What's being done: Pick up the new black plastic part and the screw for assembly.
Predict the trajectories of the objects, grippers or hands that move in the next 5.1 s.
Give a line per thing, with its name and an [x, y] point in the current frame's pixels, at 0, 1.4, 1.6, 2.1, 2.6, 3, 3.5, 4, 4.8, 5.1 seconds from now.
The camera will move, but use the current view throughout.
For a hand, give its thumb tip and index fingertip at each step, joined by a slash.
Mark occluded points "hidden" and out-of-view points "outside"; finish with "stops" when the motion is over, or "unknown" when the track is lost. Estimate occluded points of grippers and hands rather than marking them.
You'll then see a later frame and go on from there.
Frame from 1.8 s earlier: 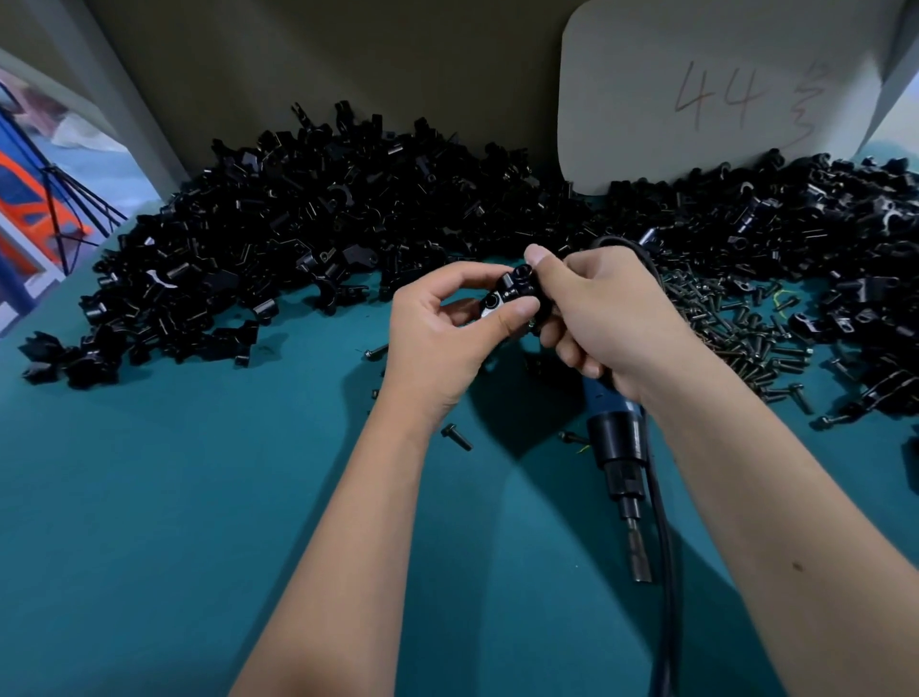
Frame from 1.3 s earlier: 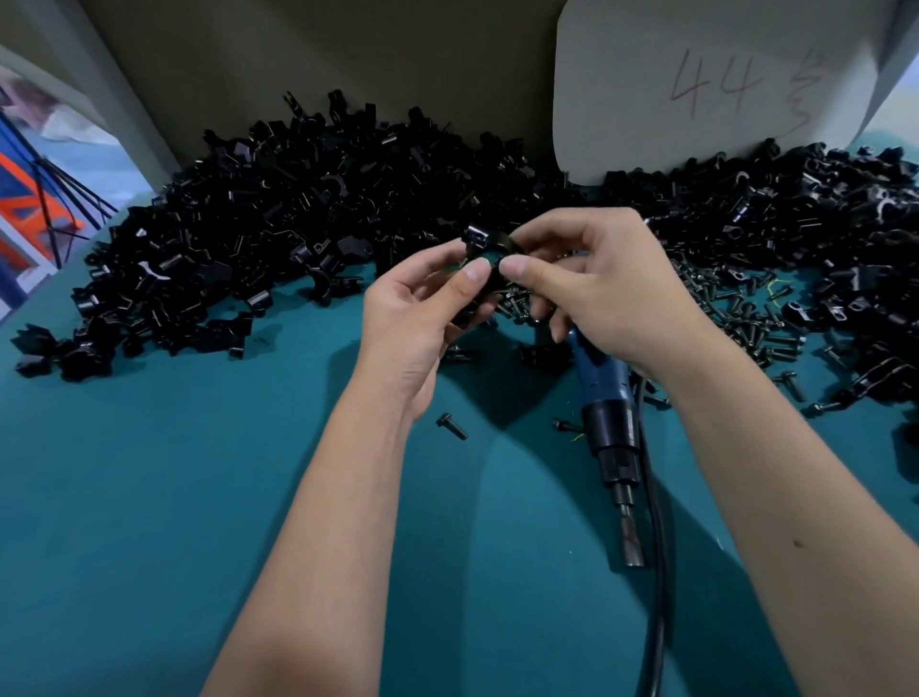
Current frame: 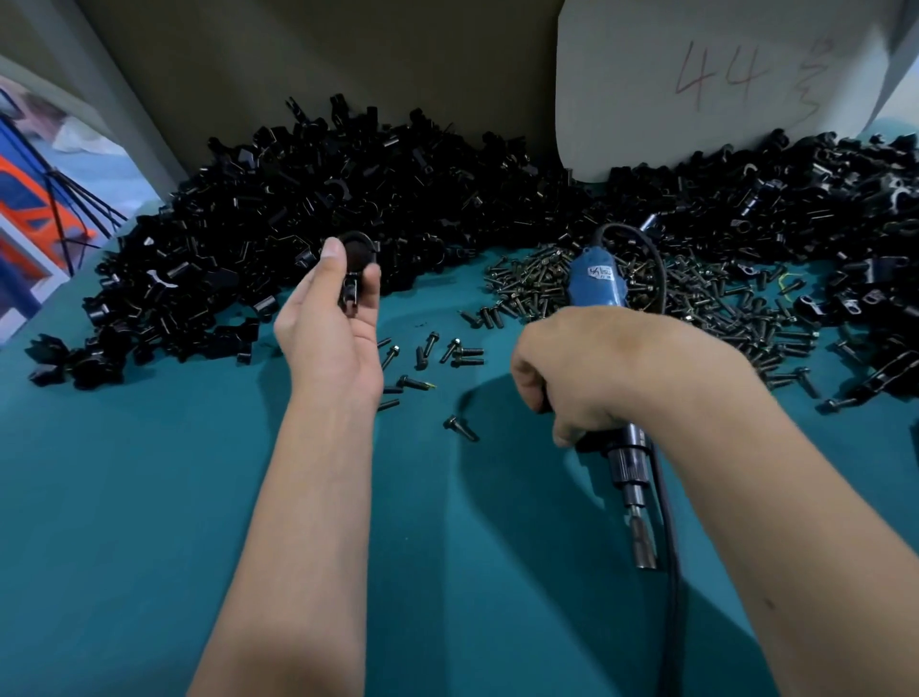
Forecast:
black ring clamp assembly: [355, 266] [480, 286] [483, 287] [457, 284] [421, 275] [404, 269] [420, 272] [434, 276] [432, 278] [411, 277]
dark metal screw: hidden [483, 263] [486, 257] [466, 253] [413, 240] [390, 235] [405, 238] [420, 242] [415, 245] [392, 246]
left hand: [348, 250]/[351, 265] [481, 285]/[486, 276] [483, 282]/[485, 273] [459, 276]/[459, 267] [416, 257]/[417, 264] [395, 254]/[400, 264] [408, 253]/[420, 267] [443, 267]/[440, 269] [451, 266]/[438, 266] [428, 262]/[413, 263]
right hand: [553, 438]/[537, 409] [507, 277]/[486, 248] [502, 270]/[492, 235] [488, 265]/[475, 223] [450, 358]/[459, 336] [437, 354]/[441, 338] [486, 343]/[485, 339] [538, 281]/[499, 283] [515, 338]/[500, 325] [484, 390]/[496, 378]

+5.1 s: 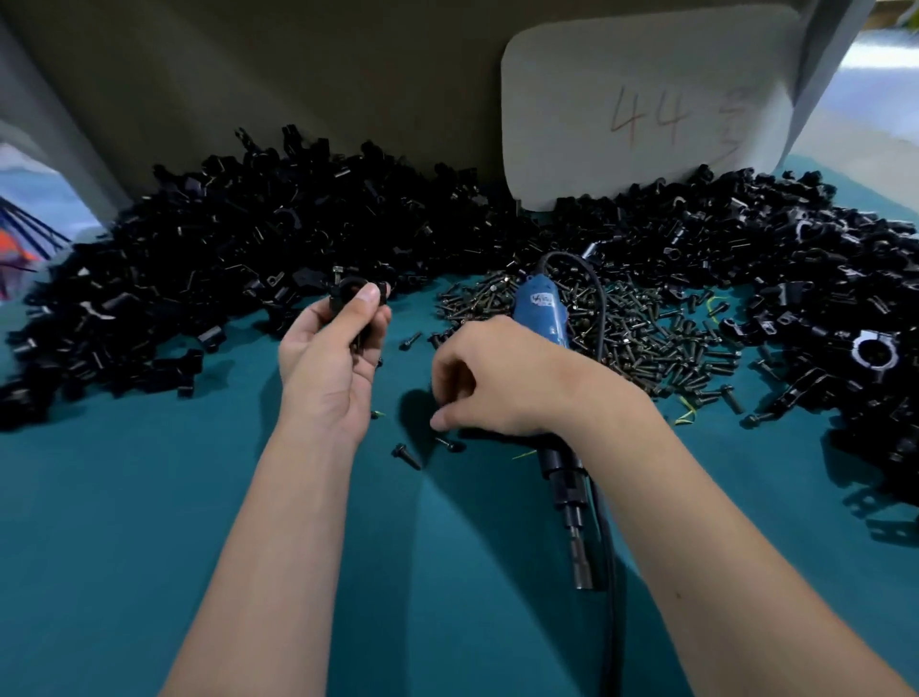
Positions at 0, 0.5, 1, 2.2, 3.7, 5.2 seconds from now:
black ring clamp assembly: [358, 306] [401, 314] [442, 318] [447, 315] [445, 318] [418, 342]
dark metal screw: [449, 444] [444, 313] [457, 290] hidden hidden hidden
left hand: [374, 292]/[360, 292] [416, 311]/[407, 300] [450, 327]/[443, 306] [451, 311]/[455, 298] [479, 331]/[453, 305] [417, 298]/[440, 319]
right hand: [431, 417]/[443, 404] [448, 313]/[459, 329] [460, 271]/[480, 290] [455, 282]/[473, 295] [452, 293]/[452, 293] [467, 288]/[484, 289]

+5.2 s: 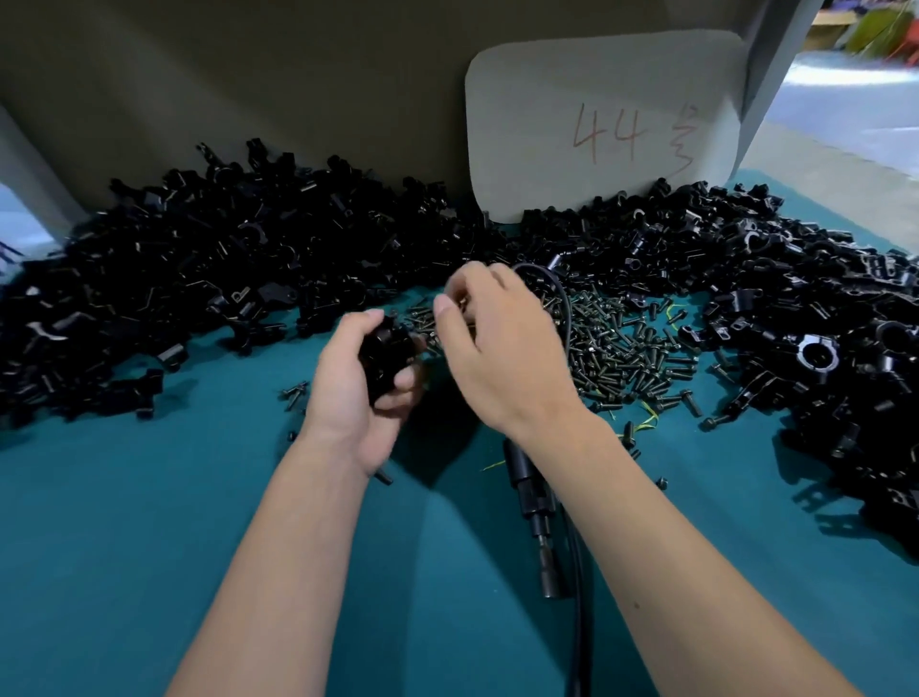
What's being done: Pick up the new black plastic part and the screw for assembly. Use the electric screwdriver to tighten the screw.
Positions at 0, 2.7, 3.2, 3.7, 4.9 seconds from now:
black ring clamp assembly: [385, 356] [420, 364] [414, 366] stops
blue electric screwdriver: [520, 438] [613, 287] [605, 293] [612, 293] [610, 320]
left hand: [383, 313]/[406, 333] [435, 362]/[426, 374] [431, 360]/[420, 374] [429, 362]/[418, 373] [422, 366]/[409, 373]
right hand: [432, 302]/[449, 302] [629, 223]/[660, 224] [614, 219]/[653, 221] [608, 232]/[646, 232] [608, 266]/[633, 277]

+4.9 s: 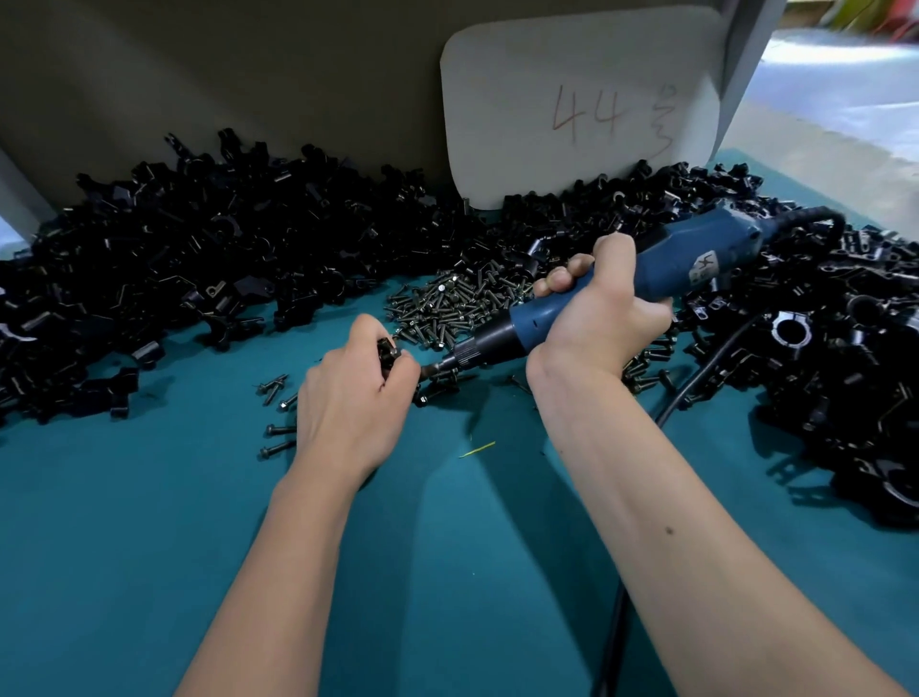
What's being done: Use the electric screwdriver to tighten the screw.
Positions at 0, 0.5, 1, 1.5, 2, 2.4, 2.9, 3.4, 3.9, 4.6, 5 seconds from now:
black ring clamp assembly: [389, 356] [393, 357] [352, 356] [396, 360] [395, 362] [402, 359] [399, 360] [396, 363] [395, 364] [390, 366] [387, 363]
blue electric screwdriver: [582, 302] [585, 300] [604, 266] [593, 291] [590, 297] [594, 297] [587, 299] [578, 307] [574, 302] stops
left hand: [400, 355]/[388, 362] [406, 351]/[391, 362] [370, 349]/[362, 369] [436, 359]/[389, 358] [430, 367]/[388, 376] [429, 366]/[394, 377] [424, 368]/[397, 372] [417, 374]/[392, 372] [417, 374]/[389, 378] [416, 372]/[384, 383] [410, 369]/[378, 380]
right hand: [582, 248]/[608, 259] [589, 243]/[616, 253] [631, 166]/[633, 201] [616, 219]/[622, 245] [613, 224]/[623, 249] [613, 235]/[623, 251] [602, 241]/[615, 258] [592, 253]/[604, 270] [589, 245]/[602, 260] [589, 235]/[606, 253] [585, 243]/[600, 258]

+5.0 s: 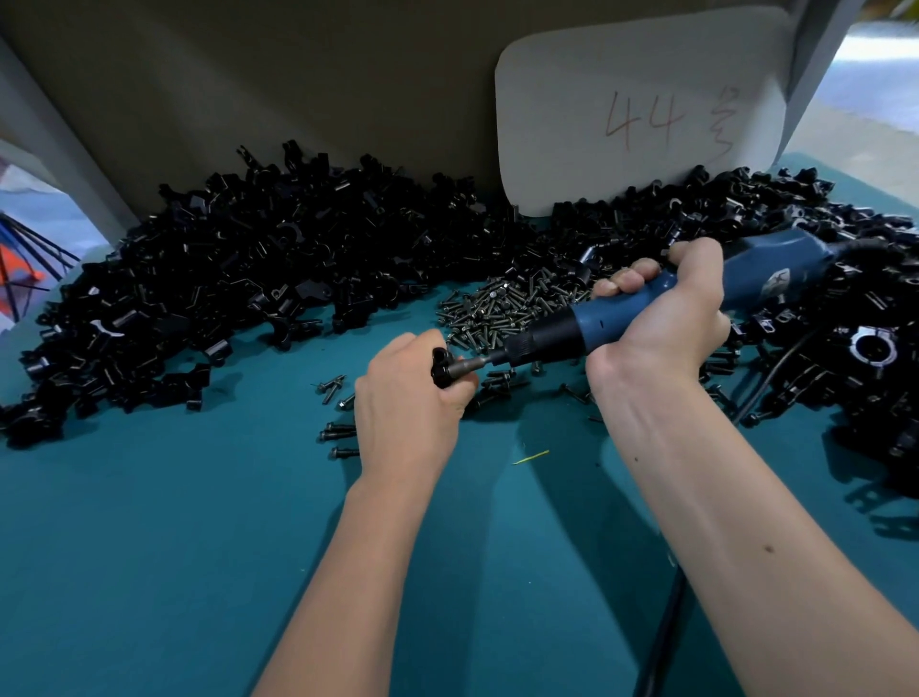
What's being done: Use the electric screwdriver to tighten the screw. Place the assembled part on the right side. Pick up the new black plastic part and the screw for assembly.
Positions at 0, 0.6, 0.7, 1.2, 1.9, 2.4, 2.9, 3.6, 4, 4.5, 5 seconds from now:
black ring clamp assembly: [442, 368] [392, 352] [335, 338] [407, 356] [447, 344] [662, 297] hidden hidden hidden hidden hidden
blue electric screwdriver: [632, 312] [678, 282] [688, 282] [593, 313] [522, 380] [534, 388] stops
black plastic clamp half: hidden hidden hidden hidden hidden hidden hidden hidden hidden [357, 300] [412, 318]
small black plastic clamp piece: hidden hidden hidden hidden hidden hidden hidden hidden hidden [464, 280] [480, 268]
left hand: [463, 374]/[434, 384] [416, 349]/[382, 381] [369, 330]/[340, 368] [409, 307]/[408, 348] [424, 298]/[435, 328] [712, 310]/[670, 304] [911, 367]/[918, 363] [646, 289]/[665, 295] [391, 309]/[398, 304] [367, 315]/[351, 305] [396, 294]/[394, 310]
right hand: [648, 252]/[664, 268] [702, 205]/[711, 231] [713, 195]/[711, 222] [574, 224]/[588, 235] [504, 317]/[553, 289] [669, 248]/[662, 277] [917, 313]/outside [674, 274]/[676, 270] [461, 260]/[476, 301] [450, 288]/[434, 273] [471, 284]/[472, 265]

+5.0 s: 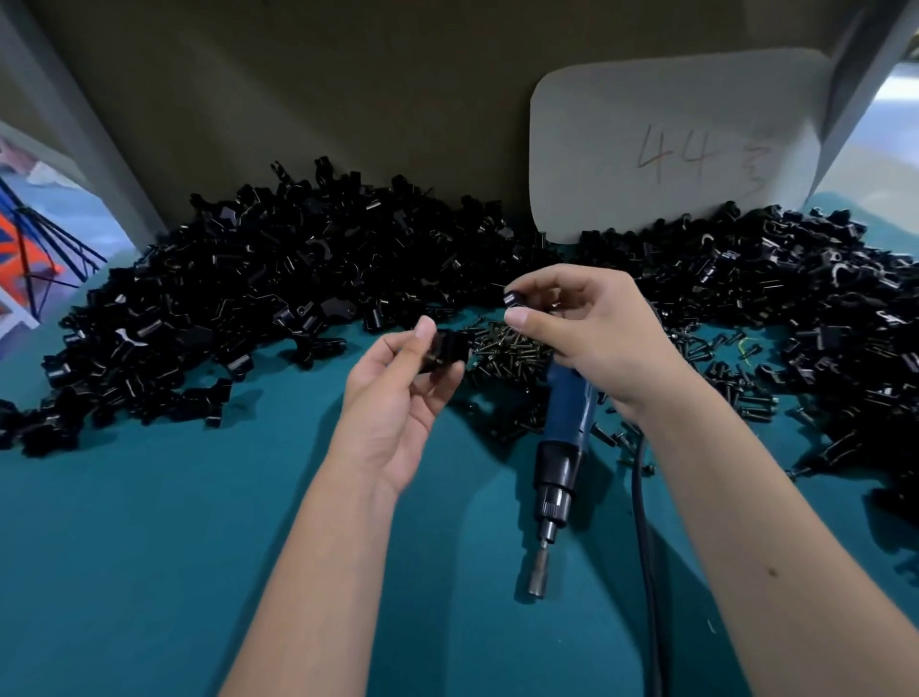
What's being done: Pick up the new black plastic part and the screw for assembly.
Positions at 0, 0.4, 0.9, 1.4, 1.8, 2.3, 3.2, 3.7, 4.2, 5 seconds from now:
black plastic clamp half: [445, 348] [455, 359] [457, 341] [471, 342] [473, 343] [424, 334] [469, 335] [541, 351] [513, 345] [506, 349]
small black plastic clamp piece: [517, 300] [499, 325] [517, 325] [501, 329] [493, 333] [506, 331] hidden hidden hidden hidden
small black plastic clamp piece: hidden hidden hidden hidden hidden hidden hidden hidden [568, 317] [528, 337]
left hand: [431, 323]/[427, 338] [452, 348]/[434, 367] [471, 364]/[454, 318] [504, 359]/[481, 315] [494, 355]/[482, 312] [424, 328]/[419, 306] [477, 327]/[469, 307] [549, 353]/[536, 327] [523, 356]/[502, 325] [526, 357]/[510, 325]
right hand: [507, 316]/[509, 296] [493, 349]/[488, 310] [507, 310]/[500, 285] [487, 284]/[532, 335] [481, 307]/[494, 319] [498, 343]/[500, 317] [551, 278]/[531, 278] [670, 323]/[669, 318] [554, 348]/[541, 297] [534, 363]/[523, 323]

